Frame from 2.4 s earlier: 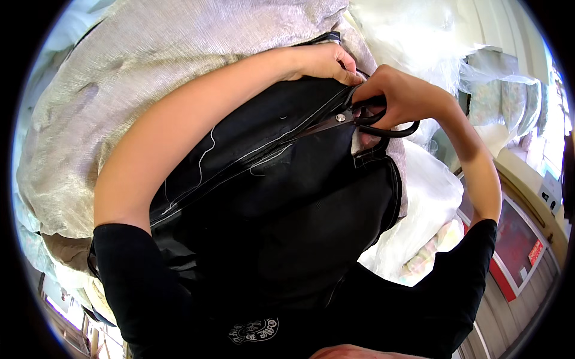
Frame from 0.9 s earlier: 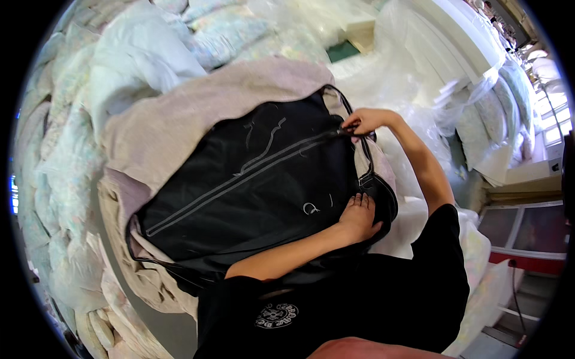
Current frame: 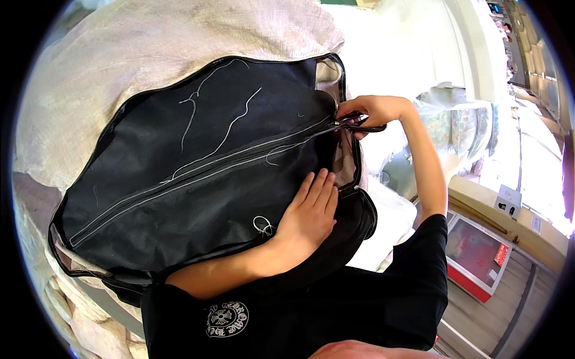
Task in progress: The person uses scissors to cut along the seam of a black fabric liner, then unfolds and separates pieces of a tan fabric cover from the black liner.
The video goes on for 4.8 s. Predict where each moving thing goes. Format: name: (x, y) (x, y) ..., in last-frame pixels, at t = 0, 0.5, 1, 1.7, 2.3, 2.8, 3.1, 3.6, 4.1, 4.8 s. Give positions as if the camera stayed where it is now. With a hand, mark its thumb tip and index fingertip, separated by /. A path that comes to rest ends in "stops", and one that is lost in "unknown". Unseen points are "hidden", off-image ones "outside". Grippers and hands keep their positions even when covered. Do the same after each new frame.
black-handled scissors: (346, 125) (334, 133) (338, 131) (333, 130) (329, 131) (321, 127) (330, 121) (335, 119) (339, 115) (308, 126)
tan cover with black zippered liner: (216, 162) (215, 167) (208, 160) (207, 158) (211, 150) (221, 141) (217, 149) (223, 149) (222, 149) (214, 158)
left hand: (333, 219)/(333, 185) (328, 219)/(321, 189) (300, 153)/(298, 115) (334, 115)/(301, 100) (316, 118)/(291, 105) (323, 103)/(302, 97) (332, 88)/(319, 91) (336, 90)/(317, 88) (341, 91)/(316, 90) (324, 91)/(318, 93)
right hand: (357, 139)/(337, 121) (348, 144)/(332, 123) (349, 145)/(334, 123) (343, 141)/(329, 123) (337, 146)/(330, 131) (329, 143)/(326, 129) (344, 135)/(347, 119) (342, 131)/(353, 117) (350, 127)/(351, 117) (323, 142)/(319, 123)

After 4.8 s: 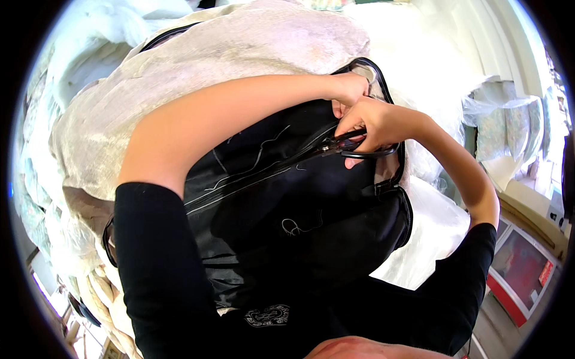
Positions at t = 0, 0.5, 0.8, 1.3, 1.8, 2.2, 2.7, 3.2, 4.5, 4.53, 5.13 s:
black-handled scissors: (338, 146) (352, 145) (350, 144) (356, 148) (385, 144) (346, 151) (346, 152) (343, 150) (362, 167) (358, 167) (390, 160)
tan cover with black zippered liner: (256, 175) (246, 172) (233, 185) (235, 194) (229, 197) (229, 197) (229, 197) (229, 197) (246, 177) (246, 178) (246, 185)
left hand: (360, 103)/(355, 106) (377, 86)/(366, 94) (310, 209)/(294, 197) (259, 225)/(264, 216) (271, 238)/(284, 219) unknown
right hand: (353, 163)/(350, 143) (363, 162)/(360, 152) (361, 161)/(354, 152) (367, 168)/(366, 149) (392, 161)/(386, 138) (347, 169)/(353, 160) (340, 167)/(350, 157) (340, 167)/(349, 153) (369, 180)/(359, 153) (365, 185)/(358, 155) (401, 183)/(393, 164)

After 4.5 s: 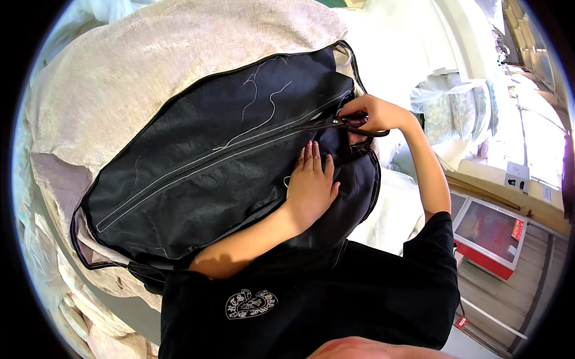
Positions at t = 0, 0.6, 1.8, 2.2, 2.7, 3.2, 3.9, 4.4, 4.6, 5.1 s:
black-handled scissors: (343, 122) (368, 116) (333, 117) (333, 114) (325, 116) (333, 108) (346, 105) (339, 104) stops
tan cover with black zippered liner: (229, 150) (229, 157) (225, 155) (222, 154) (221, 154) (216, 151) (212, 149) (217, 148) (219, 153) (226, 166)
left hand: (335, 179)/(329, 152) (337, 182)/(329, 154) (336, 184)/(331, 161) (339, 176)/(337, 152) (336, 177)/(332, 157) (354, 146)/(355, 127) (349, 106)/(353, 87) (358, 98)/(356, 94) (367, 100)/(367, 94) (373, 106)/(374, 98)
right hand: (352, 135)/(341, 113) (379, 132)/(370, 119) (342, 131)/(330, 111) (347, 128)/(337, 108) (337, 132)/(329, 113) (340, 113)/(332, 109) (354, 108)/(341, 104) (347, 110)/(335, 105) (350, 110)/(338, 106) (345, 108)/(335, 106)

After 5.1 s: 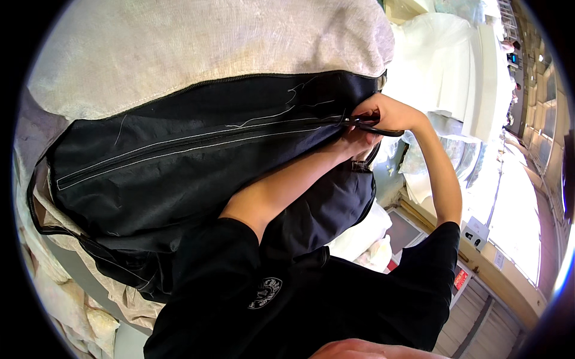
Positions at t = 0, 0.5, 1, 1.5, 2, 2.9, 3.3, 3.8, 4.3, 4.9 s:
black-handled scissors: (358, 122) (305, 140) (240, 146) (266, 142) (164, 165) (132, 179) (324, 76) (318, 76) (314, 71) (408, 108)
tan cover with black zippered liner: (211, 139) (204, 152) (190, 135) (199, 126) (179, 132) (164, 106) (196, 80) stops
left hand: (382, 132)/(386, 124) (373, 136)/(375, 126) (373, 126)/(374, 114) (317, 122)/(318, 106) (247, 153)/(244, 137) (262, 151)/(262, 135) (359, 130)/(372, 121) (351, 111)/(369, 106) (353, 112)/(372, 108) (303, 127)/(327, 114)
right hand: (363, 129)/(353, 122) (317, 169)/(308, 129) (257, 157)/(243, 132) (286, 172)/(269, 149) (171, 206)/(178, 159) (138, 200)/(144, 184) (312, 89)/(296, 92) (307, 72)/(287, 82) (304, 66)/(283, 79) (402, 129)/(384, 108)

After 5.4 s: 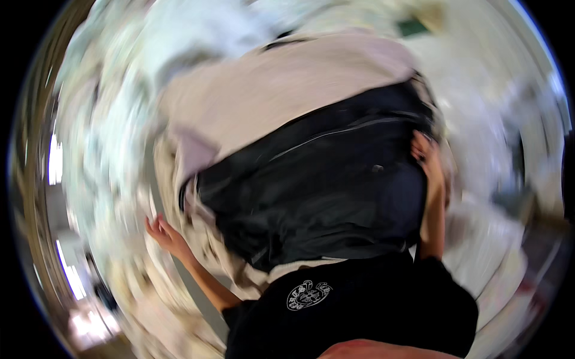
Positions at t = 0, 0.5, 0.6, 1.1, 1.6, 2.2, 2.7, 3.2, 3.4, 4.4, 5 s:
black-handled scissors: (424, 145) (427, 128) (430, 125) (430, 125) (426, 127) (410, 100) (410, 136) (394, 98) (391, 87) (420, 46) (455, 8)
tan cover with matte black panel: hidden (283, 316) (278, 314) (166, 308) (218, 114) (235, 126) (251, 130) (244, 163) (283, 171) (272, 160) (255, 133)
left hand: (165, 221)/(151, 217) (246, 303)/(254, 311) (227, 310)/(237, 313) unknown
right hand: (420, 131)/(417, 136) (420, 121)/(421, 127) (420, 120)/(423, 127) (415, 117)/(420, 126) (418, 120)/(420, 129) (396, 104)/(406, 99) (400, 133)/(400, 129) (379, 117)/(381, 105) (380, 99)/(386, 87) (408, 46)/(417, 47) (431, 8)/(443, 8)

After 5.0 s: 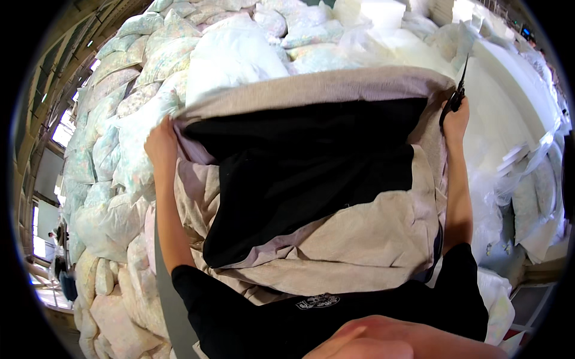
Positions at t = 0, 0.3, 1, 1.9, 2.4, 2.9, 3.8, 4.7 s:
black-handled scissors: (457, 94) (434, 72) (370, 191) (322, 89) (428, 54) (509, 116) (444, 189) (490, 162)
tan cover with matte black panel: (310, 166) (323, 138) (320, 166) (313, 158) (310, 155) (369, 129) (363, 153) (344, 196)
left hand: (172, 117)/(171, 119) (225, 74)/(226, 66) (238, 224)/(224, 222) (233, 243)/(234, 248) (147, 202)/(156, 209) (216, 116)/(215, 113) (284, 198)/(281, 193) (217, 212)/(215, 209)
right hand: (441, 95)/(449, 95) (430, 74)/(441, 79) (372, 201)/(380, 191) (322, 96)/(329, 86) (425, 57)/(426, 45) (508, 123)/(512, 106) (445, 190)/(449, 185) (483, 167)/(483, 159)

